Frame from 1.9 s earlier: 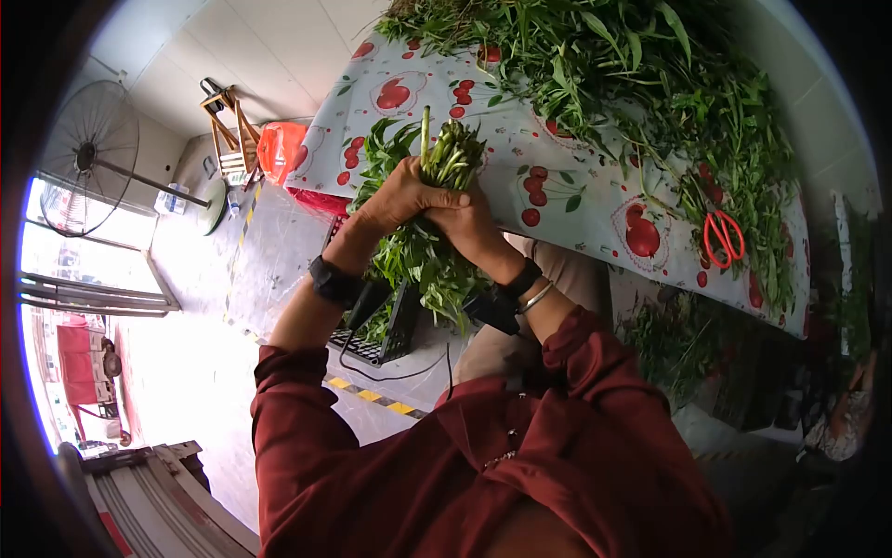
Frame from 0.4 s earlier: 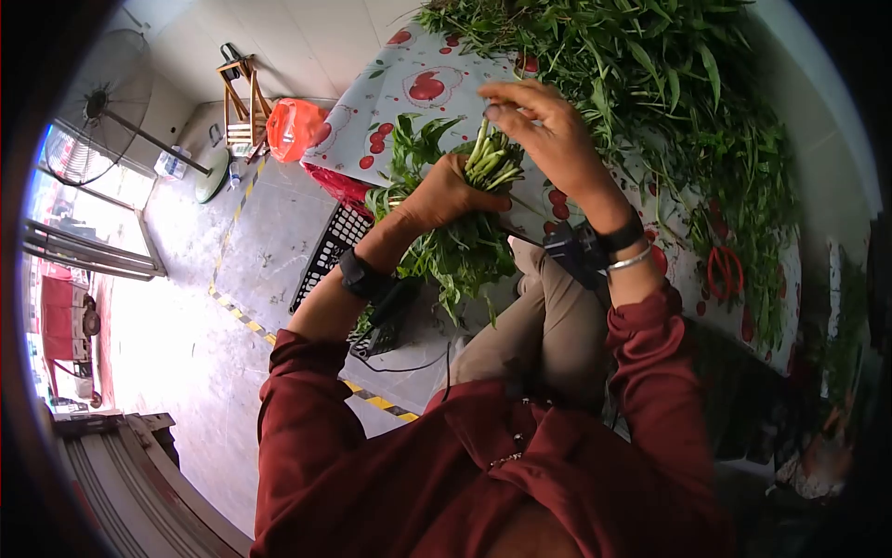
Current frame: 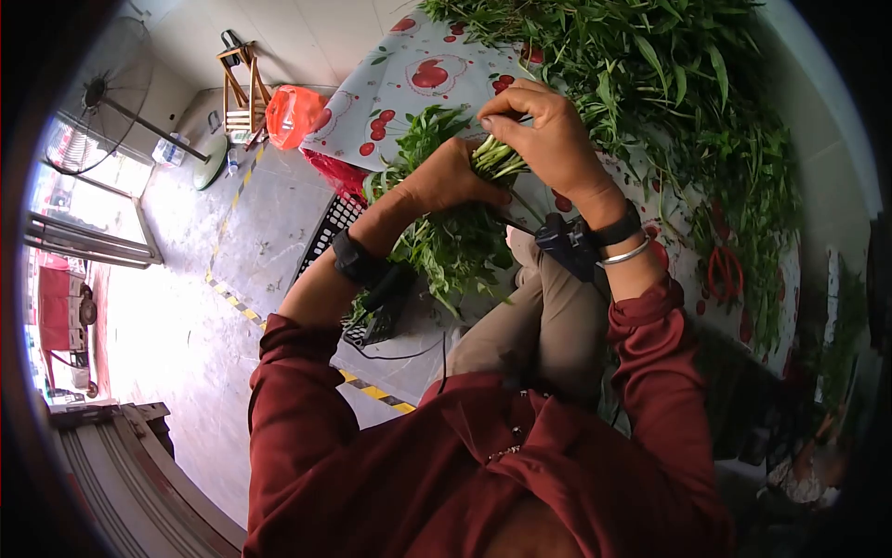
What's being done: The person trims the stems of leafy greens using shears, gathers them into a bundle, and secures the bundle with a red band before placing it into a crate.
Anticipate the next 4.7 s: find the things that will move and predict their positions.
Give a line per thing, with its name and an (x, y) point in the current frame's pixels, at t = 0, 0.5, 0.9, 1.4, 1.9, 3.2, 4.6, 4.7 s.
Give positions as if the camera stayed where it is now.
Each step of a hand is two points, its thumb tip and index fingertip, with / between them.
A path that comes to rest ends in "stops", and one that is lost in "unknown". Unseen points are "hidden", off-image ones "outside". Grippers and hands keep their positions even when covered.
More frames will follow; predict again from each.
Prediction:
bunch of leafy greens: (450, 206) (451, 210) (448, 207) (450, 205) (458, 204) (408, 217) (398, 248) (398, 249)
thin green stalk: hidden hidden hidden hidden (516, 129) hidden (539, 233) (518, 231)
left hand: (506, 202)/(505, 173) (506, 195)/(504, 163) (508, 189)/(503, 168) (506, 193)/(502, 170) (498, 200)/(499, 174) (431, 204)/(436, 165) (411, 227)/(408, 205) (418, 234)/(418, 206)
right hand: (490, 125)/(487, 116) (489, 135)/(488, 123) (504, 148)/(503, 145) (507, 135)/(510, 128) (528, 136)/(529, 122) (655, 111)/(636, 110) (484, 216)/(475, 171) (470, 220)/(463, 172)

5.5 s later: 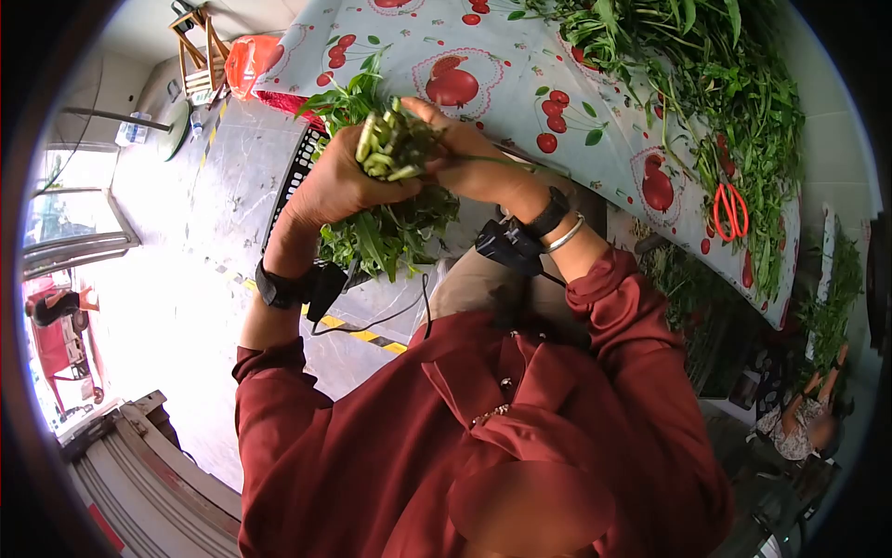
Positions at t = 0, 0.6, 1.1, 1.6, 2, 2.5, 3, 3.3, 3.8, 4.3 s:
bunch of leafy greens: (385, 181) (385, 187) (378, 188) (368, 185) (368, 184) (367, 182) (360, 176) (344, 177) (333, 174) (330, 181)
thin green stalk: (477, 159) (486, 159) (435, 152) (429, 125) (432, 125) (435, 104) (430, 104) (491, 117) (400, 85) (429, 120)
left hand: (416, 189)/(423, 146) (416, 191)/(429, 143) (406, 177)/(413, 131) (393, 169)/(403, 135) (392, 166)/(402, 132) (391, 164)/(397, 117) (373, 145)/(375, 120) (364, 129)/(361, 121) (408, 176)/(407, 152) (386, 164)/(380, 140)
right hand: (409, 170)/(403, 102) (418, 172)/(414, 90) (418, 187)/(409, 111) (448, 127)/(424, 123) (451, 113)/(431, 104) (436, 101)/(412, 93) (460, 92)/(433, 96) (481, 116)/(472, 119) (378, 114)/(390, 115) (427, 111)/(441, 134)

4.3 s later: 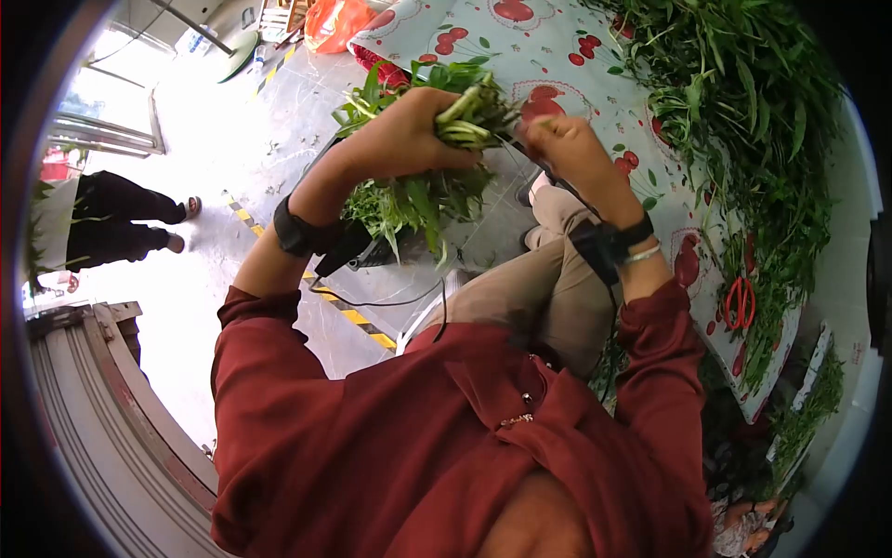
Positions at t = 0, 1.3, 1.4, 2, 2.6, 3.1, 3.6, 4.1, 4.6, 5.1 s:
bunch of leafy greens: (418, 156) (366, 173) (366, 171) (379, 152) (397, 150) (401, 157) (411, 154) (407, 155) (404, 157) (413, 157)
left hand: (479, 162)/(477, 138) (380, 146)/(380, 130) (372, 138)/(372, 123) (375, 118)/(372, 105) (388, 110)/(386, 92) (395, 120)/(397, 103) (404, 118)/(407, 98) (399, 120)/(401, 101) (396, 122)/(395, 104) (405, 118)/(406, 104)
right hand: (523, 128)/(526, 153) (490, 194)/(478, 171) (491, 193)/(480, 169) (492, 193)/(486, 176) (498, 198)/(492, 184) (500, 197)/(495, 185) (502, 197)/(497, 187) stops

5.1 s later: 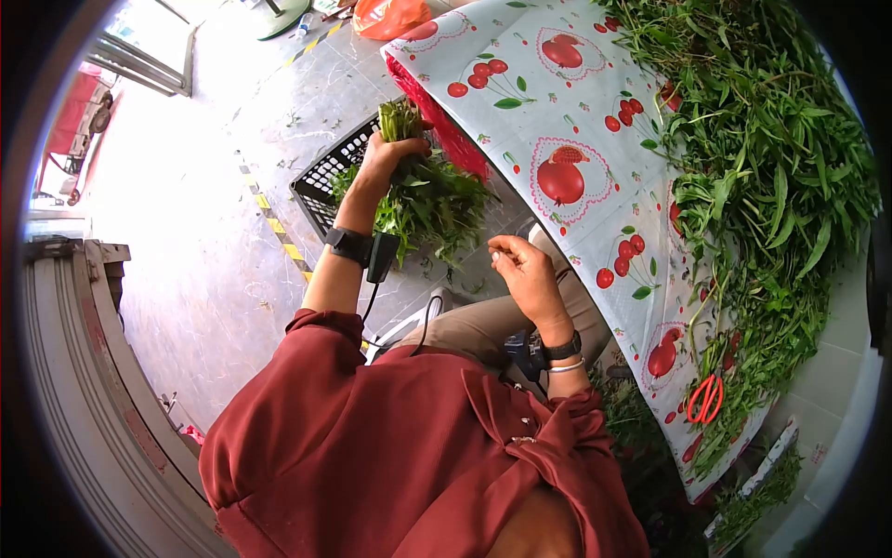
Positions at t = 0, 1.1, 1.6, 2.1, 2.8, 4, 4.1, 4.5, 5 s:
bunch of leafy greens: (421, 186) (420, 183) (406, 189) (405, 186) (410, 183) (397, 195) (395, 198) (392, 195) (384, 186)
left hand: (422, 144)/(428, 127) (419, 143)/(427, 125) (410, 146)/(416, 132) (402, 143)/(406, 121) (408, 141)/(414, 124) (392, 151)/(399, 137) (391, 155)/(398, 141) (387, 152)/(395, 135) (387, 147)/(398, 125)

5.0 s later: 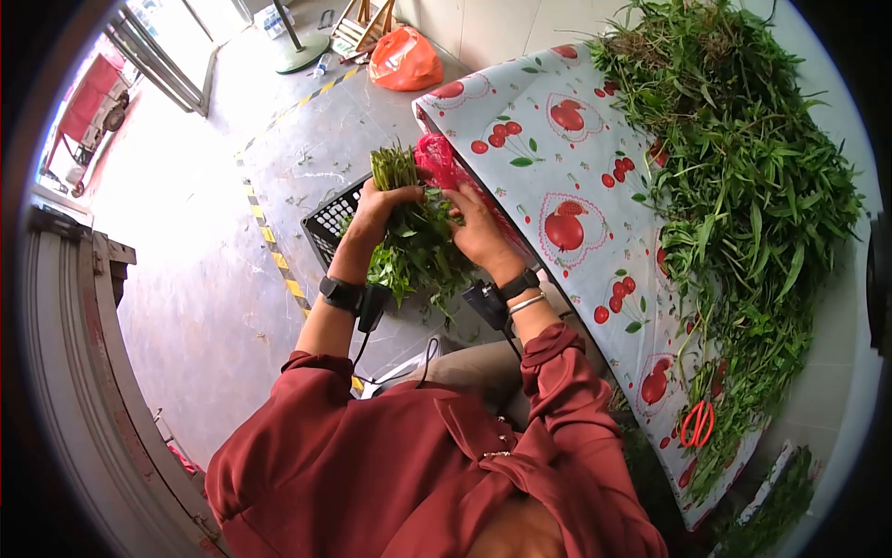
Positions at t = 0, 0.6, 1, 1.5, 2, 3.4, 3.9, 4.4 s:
bunch of leafy greens: (410, 227) (414, 221) (400, 219) (394, 216) (394, 215) (410, 231) (411, 230) (410, 221)
bundle of red tying bands: (440, 163) (451, 174) (439, 177) (430, 183) (428, 180) (448, 185) stops
left hand: (416, 192)/(425, 173) (421, 176)/(434, 160) (399, 169)/(410, 155) (392, 166)/(403, 153) (389, 167)/(401, 161) (393, 173)/(403, 161) (391, 177)/(405, 163) (411, 167)/(420, 157)
right hand: (446, 225)/(443, 192) (452, 229)/(444, 203) (473, 215)/(469, 198) (458, 192)/(461, 179) (451, 182)/(451, 177) (482, 193)/(481, 203) (484, 198)/(480, 214) (486, 221)/(477, 217)

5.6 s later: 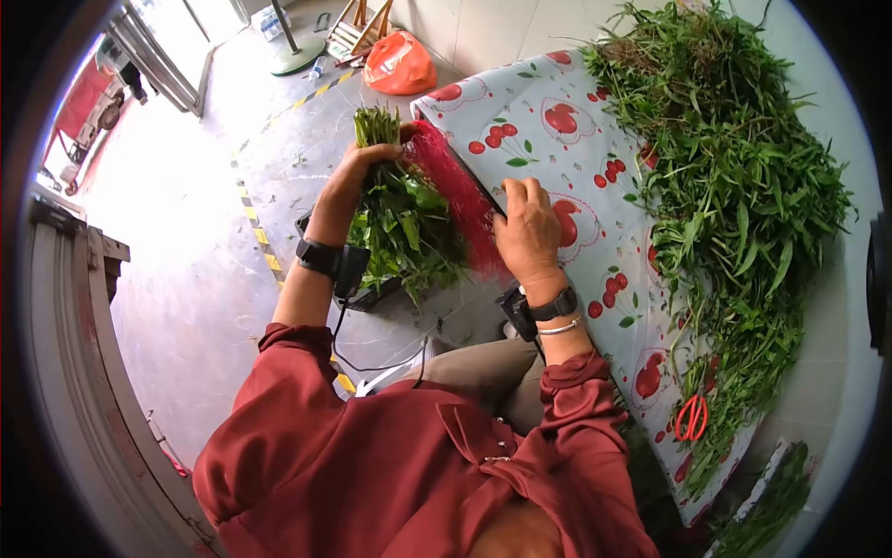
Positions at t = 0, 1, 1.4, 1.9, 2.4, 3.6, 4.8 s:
bunch of leafy greens: (396, 204) (425, 199) (419, 198) (414, 203) (419, 204) (359, 210) (642, 219)
bundle of red tying bands: (452, 188) (453, 145) (449, 138) (449, 135) (458, 139) (470, 181) hidden
left hand: (399, 149)/(414, 128) (422, 165)/(433, 137) (414, 140)/(431, 144) (419, 146)/(437, 131) (434, 151)/(448, 138) (344, 158)/(364, 136) (635, 257)/(652, 244)
right hand: (502, 211)/(508, 184) (478, 197)/(471, 177) (460, 179)/(453, 163) (463, 170)/(467, 147) (467, 163)/(467, 151) (513, 199)/(503, 182) (765, 408)/(765, 404)

